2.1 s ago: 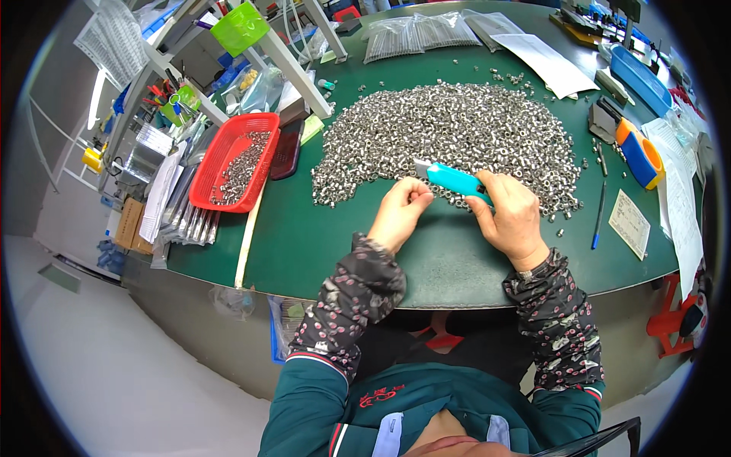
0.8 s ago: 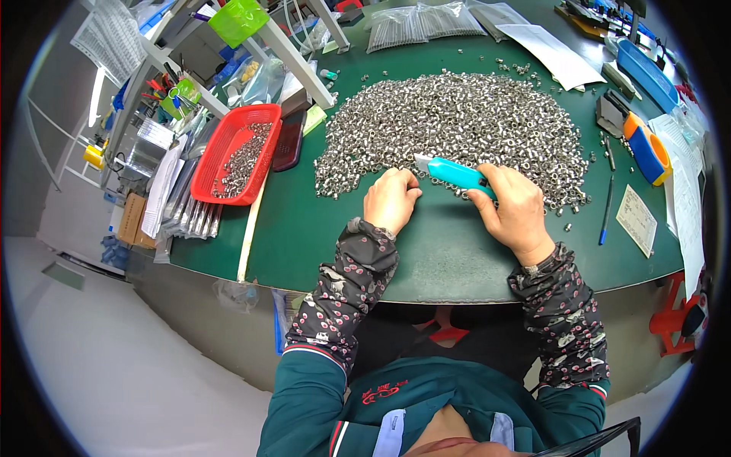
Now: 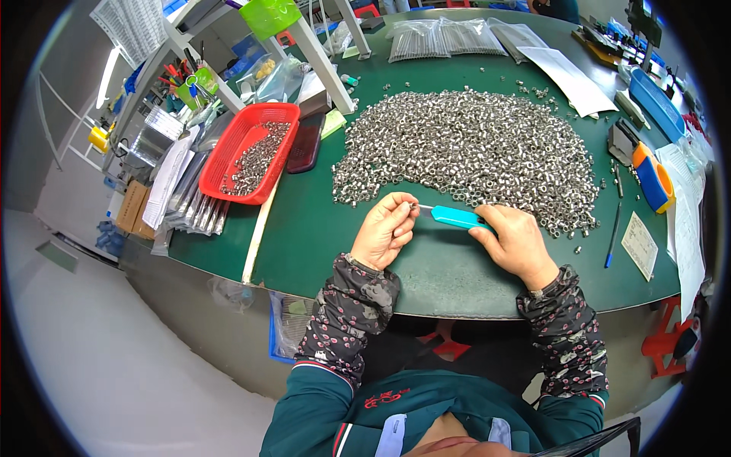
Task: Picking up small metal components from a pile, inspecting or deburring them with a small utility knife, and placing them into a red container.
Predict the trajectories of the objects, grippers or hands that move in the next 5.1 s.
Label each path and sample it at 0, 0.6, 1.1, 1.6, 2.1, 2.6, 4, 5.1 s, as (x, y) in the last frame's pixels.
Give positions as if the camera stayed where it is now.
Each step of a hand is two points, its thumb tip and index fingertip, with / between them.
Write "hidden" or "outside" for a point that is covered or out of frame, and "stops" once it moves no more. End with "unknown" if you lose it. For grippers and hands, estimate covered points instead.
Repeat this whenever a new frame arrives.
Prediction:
small metal ring: (412, 206) (415, 212) (415, 212) (415, 214) (414, 216) (414, 225) (417, 214) (419, 210)
left hand: (404, 204)/(411, 200) (410, 205)/(416, 207) (409, 204)/(417, 209) (409, 205)/(415, 213) (408, 204)/(415, 216) (411, 212)/(413, 227) (413, 211)/(416, 205) (408, 206)/(416, 210)

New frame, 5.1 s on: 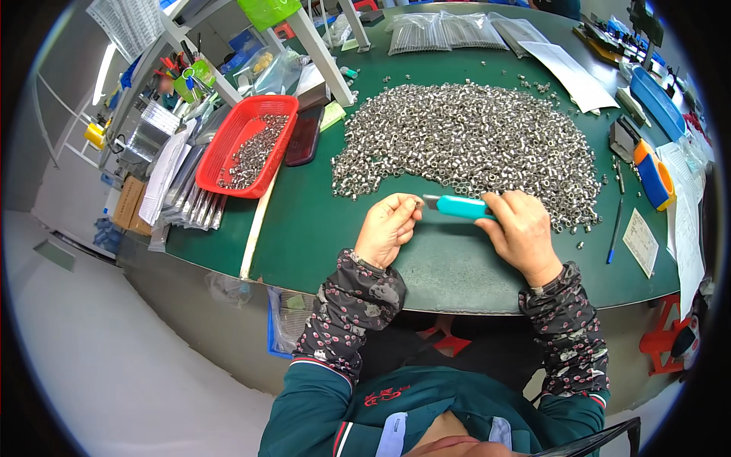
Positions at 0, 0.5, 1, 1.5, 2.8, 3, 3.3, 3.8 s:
teal utility knife: (467, 208) (470, 226) (471, 217) (464, 219) (462, 213) (460, 218) (459, 214) (467, 206)
right hand: (482, 224)/(488, 201) (485, 242)/(489, 225) (484, 230)/(490, 213) (478, 234)/(484, 215) (474, 228)/(483, 210) (471, 235)/(479, 217) (473, 229)/(482, 211) (478, 226)/(487, 204)

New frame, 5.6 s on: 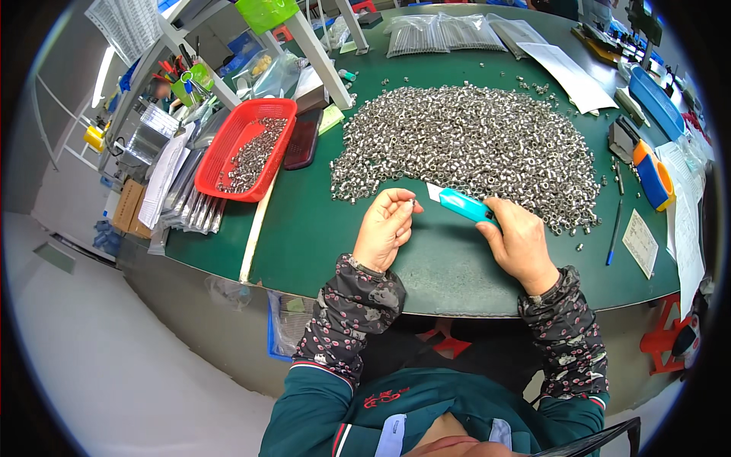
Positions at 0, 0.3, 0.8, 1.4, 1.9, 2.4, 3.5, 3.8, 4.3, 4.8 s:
teal utility knife: (468, 207) (462, 219) (460, 224) (485, 185) (496, 174) (491, 180) (463, 221) (468, 208) (465, 216) (465, 222)
small metal ring: hidden hidden hidden hidden (469, 205) (472, 201) (419, 206) (415, 205) (415, 204) (419, 209)
left hand: (408, 203)/(413, 193) (408, 203)/(414, 195) (408, 204)/(415, 201) (400, 196)/(409, 204) (464, 214)/(462, 205) (470, 206)/(466, 207) (409, 204)/(418, 201) (405, 203)/(415, 201) (407, 203)/(412, 197) (413, 207)/(417, 201)
right hand: (480, 226)/(489, 202) (475, 233)/(484, 222) (472, 237)/(481, 228) (496, 206)/(505, 189) (507, 194)/(517, 178) (501, 201)/(512, 181) (477, 234)/(482, 221) (481, 226)/(488, 207) (479, 231)/(485, 217) (478, 235)/(483, 223)

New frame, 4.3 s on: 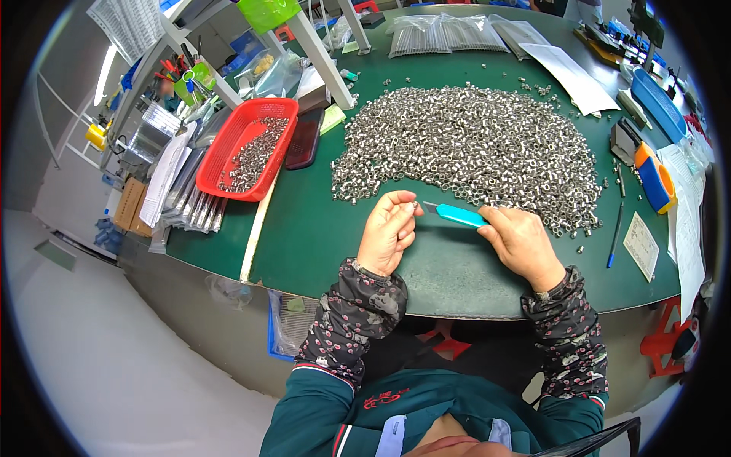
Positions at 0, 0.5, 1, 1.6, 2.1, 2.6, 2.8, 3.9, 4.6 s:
left hand: (408, 204)/(412, 198) (413, 208)/(418, 202) (412, 209)/(419, 207) (411, 206)/(419, 208) (411, 206)/(419, 212) (410, 205)/(418, 217) (410, 205)/(417, 219) (408, 206)/(416, 208) (417, 212)/(418, 206)

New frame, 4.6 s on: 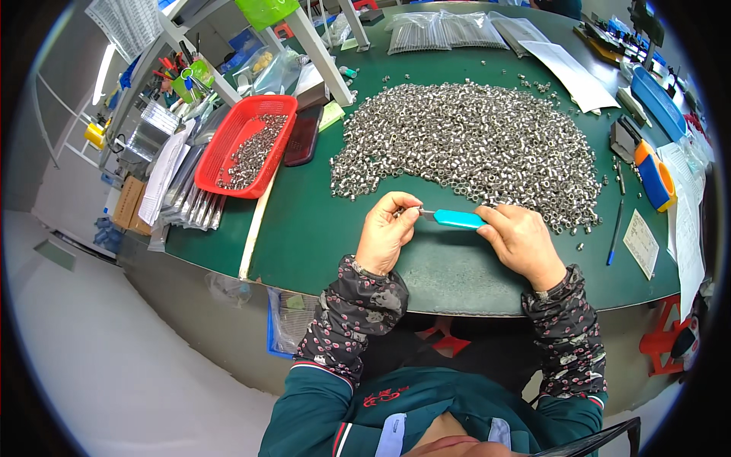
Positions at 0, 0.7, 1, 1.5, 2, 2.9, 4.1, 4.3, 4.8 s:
teal utility knife: (465, 219) (478, 206) (477, 229) (473, 215) (466, 217) (466, 218) (464, 213) (473, 203) (467, 210)
small metal ring: (420, 210) (411, 202) (407, 199) (409, 200) (414, 203) stops
left hand: (416, 208)/(417, 202) (401, 200)/(409, 197) (399, 197)/(408, 194) (402, 199)/(411, 192) (405, 201)/(411, 196) (412, 205)/(415, 199) (411, 206)/(414, 201) (410, 204)/(414, 200) (405, 201)/(415, 200)
right hand: (479, 231)/(482, 217) (493, 222)/(499, 199) (496, 231)/(500, 211) (488, 229)/(496, 210) (481, 229)/(489, 219) (480, 231)/(489, 223) (480, 228)/(487, 213) (485, 222)/(494, 201) (481, 228)/(489, 211)

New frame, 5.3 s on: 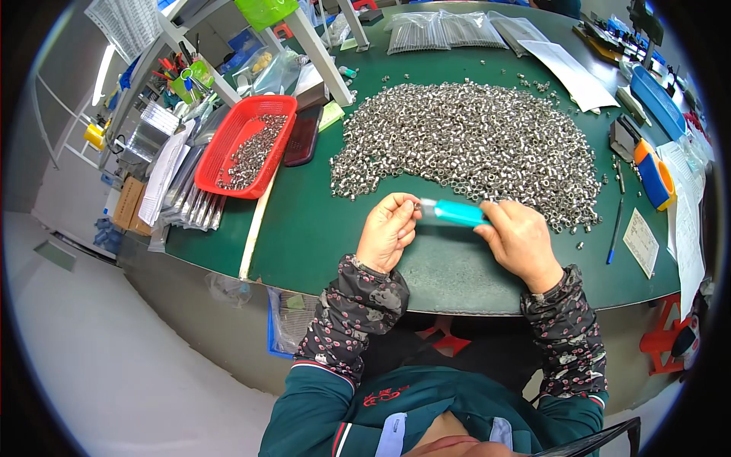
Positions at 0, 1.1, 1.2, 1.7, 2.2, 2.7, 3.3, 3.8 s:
teal utility knife: (465, 214) (498, 172) (502, 158) (518, 148) (513, 149) (509, 165) (453, 204) (450, 215)
small metal ring: hidden (515, 240) (515, 240) (515, 240) (472, 192) (387, 179) (398, 196) (403, 201)
left hand: (407, 203)/(414, 202) (271, 172)/(274, 177) (307, 213)/(302, 192) (499, 250)/(506, 228) (459, 192)/(464, 179) (382, 176)/(386, 169) (395, 194)/(401, 191) (400, 195)/(407, 194)
right hand: (480, 230)/(487, 212) (510, 188)/(518, 173) (514, 176)/(522, 162) (527, 165)/(538, 151) (523, 168)/(533, 152) (518, 179)/(526, 163) (466, 219)/(473, 204) (460, 228)/(470, 220)

